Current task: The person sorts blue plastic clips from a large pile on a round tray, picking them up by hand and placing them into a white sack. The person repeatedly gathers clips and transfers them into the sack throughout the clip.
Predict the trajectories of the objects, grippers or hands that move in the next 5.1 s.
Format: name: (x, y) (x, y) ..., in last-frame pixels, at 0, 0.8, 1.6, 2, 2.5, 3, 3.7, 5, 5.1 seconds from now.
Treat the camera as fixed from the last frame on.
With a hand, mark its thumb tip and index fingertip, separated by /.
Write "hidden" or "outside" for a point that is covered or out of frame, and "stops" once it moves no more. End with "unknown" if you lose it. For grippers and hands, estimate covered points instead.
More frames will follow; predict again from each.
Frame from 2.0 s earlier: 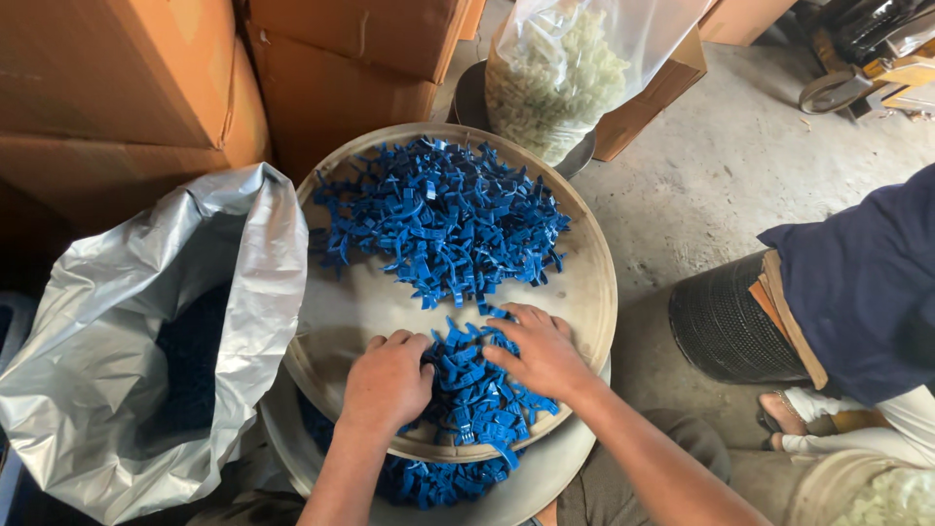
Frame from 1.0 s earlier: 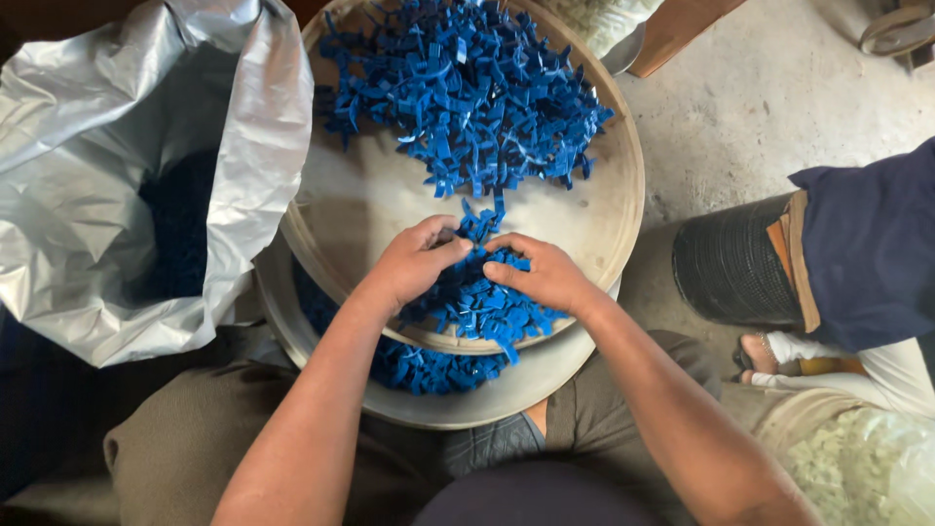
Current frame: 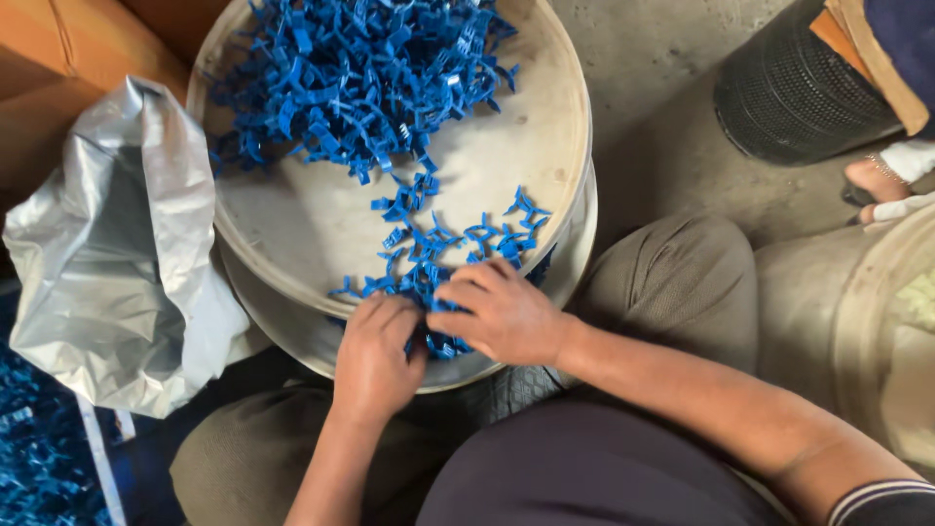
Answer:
handful of blue plastic clips: (430, 314) (434, 338) hidden hidden hidden hidden hidden hidden hidden
handful of blue plastic clips: (438, 260) (438, 260) (436, 303) (446, 332) (452, 343) (452, 348) (452, 348) hidden hidden
small bunch of blue plastic clips: (406, 197) (406, 197) (406, 197) (406, 197) (406, 197) (400, 234) (429, 261) (433, 289) (432, 302)
left hand: (416, 341)/(420, 317) (404, 345)/(361, 308) (434, 318)/(418, 273) (440, 354)/(441, 318) (446, 346)/(433, 327) (385, 297)/(358, 254) (411, 300)/(379, 247) (439, 310)/(429, 259) (438, 313)/(435, 271)
right hand: (459, 338)/(437, 324) (488, 337)/(469, 264) (469, 326)/(446, 279) (486, 346)/(464, 320) (496, 362)/(481, 348) (413, 290)/(379, 242) (401, 254)/(395, 217) (460, 305)/(438, 271) (464, 315)/(439, 289)

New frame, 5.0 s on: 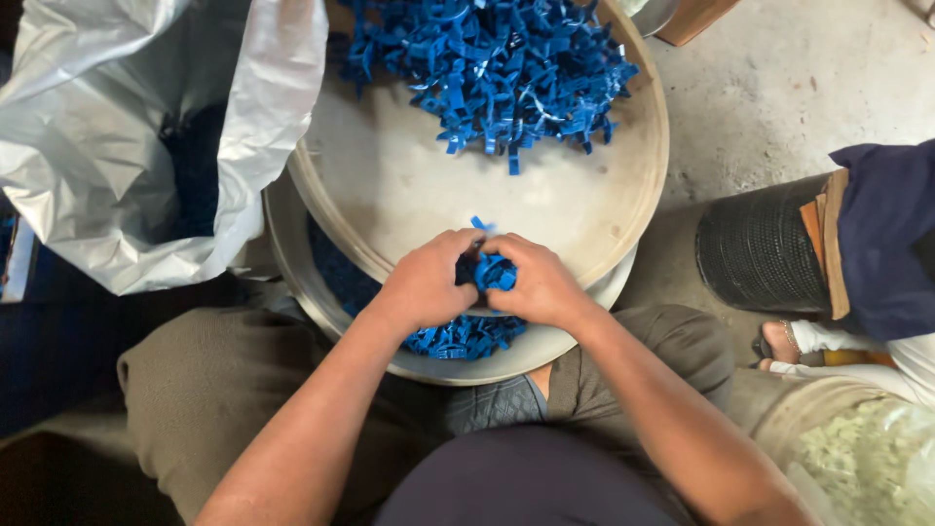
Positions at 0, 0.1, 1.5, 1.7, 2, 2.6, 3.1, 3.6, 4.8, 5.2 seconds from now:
small bunch of blue plastic clips: (489, 270) (487, 283) (489, 298) (498, 329) (499, 337) hidden hidden hidden hidden hidden
left hand: (471, 293)/(481, 241) (471, 296)/(480, 254) (422, 231)/(410, 219) (429, 235)/(417, 221) (437, 249)/(428, 235) (429, 278)/(414, 272) (421, 273)/(410, 263) (452, 285)/(440, 243) (439, 264)/(426, 228) (435, 252)/(423, 244)
right hand: (491, 297)/(483, 256) (495, 307)/(481, 273) (481, 309)/(479, 294) (491, 339)/(491, 326) (513, 361)/(510, 354) (534, 316)/(546, 306) (593, 214)/(614, 181) (538, 178)/(573, 139) (592, 165)/(595, 111) (524, 274)/(526, 260)

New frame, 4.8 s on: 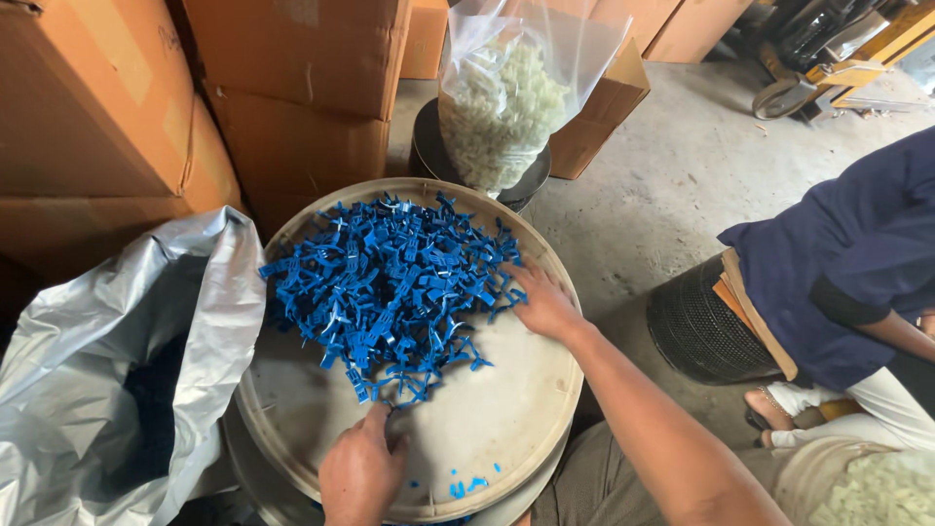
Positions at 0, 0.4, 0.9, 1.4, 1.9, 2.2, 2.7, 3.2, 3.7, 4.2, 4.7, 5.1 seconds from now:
small bunch of blue plastic pieces: hidden (392, 425) (412, 453) (368, 457) (377, 464) (396, 466) (385, 451) (390, 466) (410, 450) (417, 451) (428, 465) (428, 455)
left hand: (405, 439)/(386, 408) (399, 429)/(387, 424) (433, 458)/(422, 446) (370, 436)/(368, 412) (367, 446)/(368, 453) (393, 430)/(406, 430) (398, 446)/(396, 443) (374, 456)/(382, 440) (438, 441)/(439, 441) (443, 455)/(437, 452) stops
right hand: (520, 306)/(506, 264) (484, 426)/(483, 411) (465, 466)/(457, 451) (513, 400)/(516, 381) (457, 424)/(455, 404) (463, 455)/(462, 439) (477, 430)/(477, 415) (462, 394)/(472, 387) (462, 460)/(469, 447) (467, 436)/(455, 421) (472, 417)/(465, 436) (477, 411)/(463, 412)

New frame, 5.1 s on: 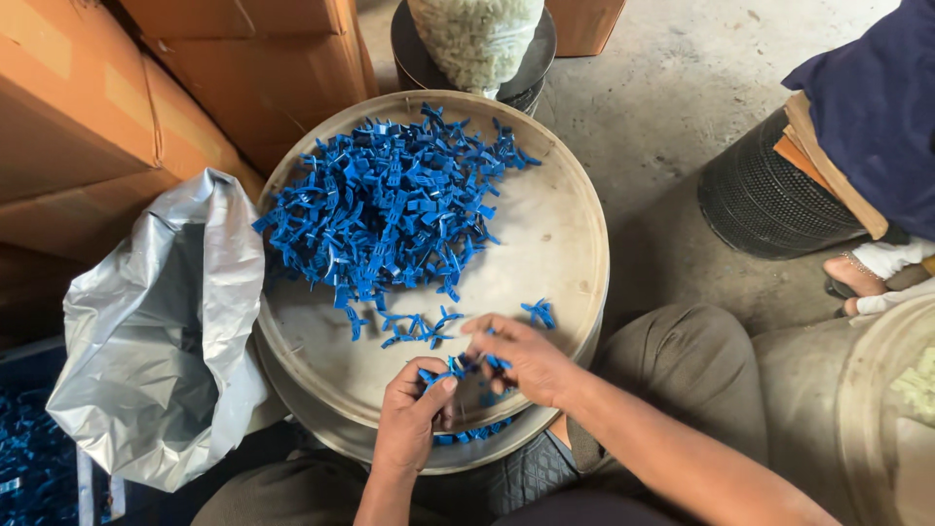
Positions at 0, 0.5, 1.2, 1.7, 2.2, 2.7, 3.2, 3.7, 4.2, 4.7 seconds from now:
small bunch of blue plastic pieces: (437, 378) (432, 401) (439, 387) (394, 380) (435, 401) (440, 376) (471, 397) (402, 384) (426, 382) (458, 377)
left hand: (451, 381)/(447, 379) (439, 372)/(419, 335) (448, 371)/(448, 375) (375, 361)/(390, 362) (442, 358)/(439, 378) (460, 359)/(459, 385) (500, 399)/(490, 402) (388, 368)/(383, 361) (455, 361)/(460, 368) (455, 389)/(456, 387)
right hand: (479, 334)/(468, 336) (470, 364)/(464, 344) (463, 395)/(464, 377) (512, 330)/(498, 309) (470, 352)/(470, 343) (469, 384)/(473, 375) (477, 386)/(477, 373) (468, 394)/(471, 371) (467, 408)/(470, 396) (476, 382)/(475, 371)

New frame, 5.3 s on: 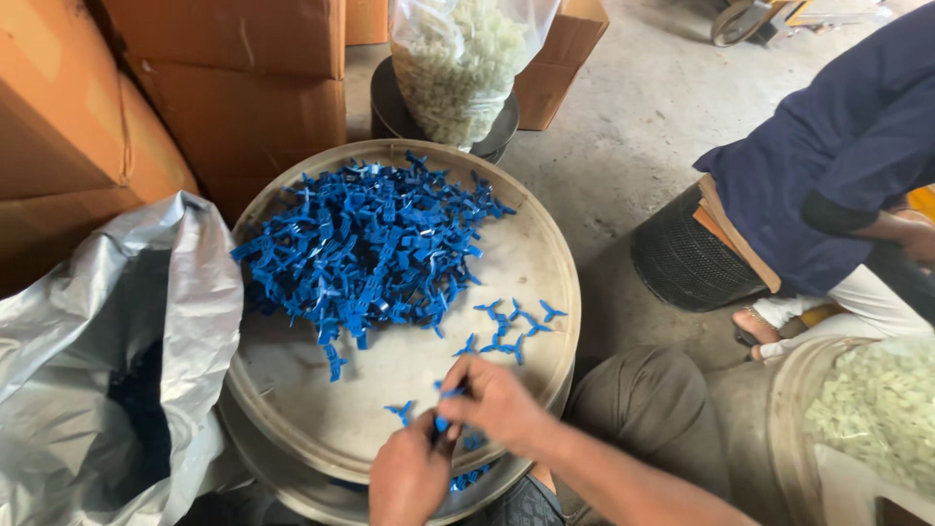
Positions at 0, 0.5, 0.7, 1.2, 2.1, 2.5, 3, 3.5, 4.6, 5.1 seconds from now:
small bunch of blue plastic pieces: (438, 425) (392, 429) (395, 436) (410, 415) (357, 435) (364, 443) (400, 441) (399, 426) (393, 436) (346, 430)
left hand: (453, 429)/(443, 423) (376, 395)/(380, 397) (397, 404)/(397, 401) (433, 396)/(429, 398) (330, 404)/(352, 408) (336, 410)/(345, 410) (399, 399)/(401, 396) (416, 394)/(428, 406) (392, 401)/(386, 391) (320, 399)/(326, 406)
right hand: (444, 411)/(448, 397) (495, 336)/(488, 310) (459, 321)/(448, 295) (450, 409)/(440, 396) (462, 387)/(472, 368) (432, 442)/(427, 422) (449, 341)/(448, 320) (427, 424)/(429, 415) (416, 316)/(414, 290) (442, 376)/(435, 360)

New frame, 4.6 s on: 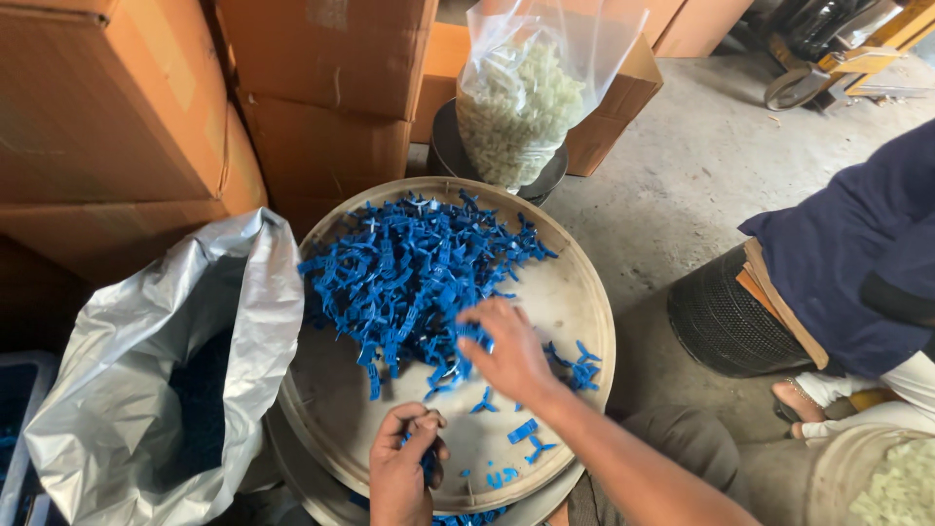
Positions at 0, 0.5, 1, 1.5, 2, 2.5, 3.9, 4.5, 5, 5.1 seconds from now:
small bunch of blue plastic pieces: (427, 457) (386, 444) (389, 440) (440, 438) (462, 460) (468, 459) (473, 458) hidden hidden hidden
blue plastic clip strip: hidden hidden hidden hidden hidden hidden (519, 394) (198, 357) (105, 514) hidden
left hand: (429, 423)/(425, 412) (366, 411)/(370, 419) (390, 406)/(392, 408) (451, 414)/(460, 424) (464, 428)/(473, 451) (498, 455)/(492, 462) (489, 462)/(478, 441) (467, 404)/(466, 397) (461, 415)/(464, 410) (457, 417)/(462, 414)
right hand: (462, 343)/(462, 318) (480, 405)/(474, 388) (443, 386)/(432, 377) (467, 424)/(474, 420) (506, 371)/(502, 376) (478, 434)/(481, 429) (518, 382)/(516, 386) (233, 362)/(198, 344) (186, 435)/(125, 401) (242, 399)/(210, 370)

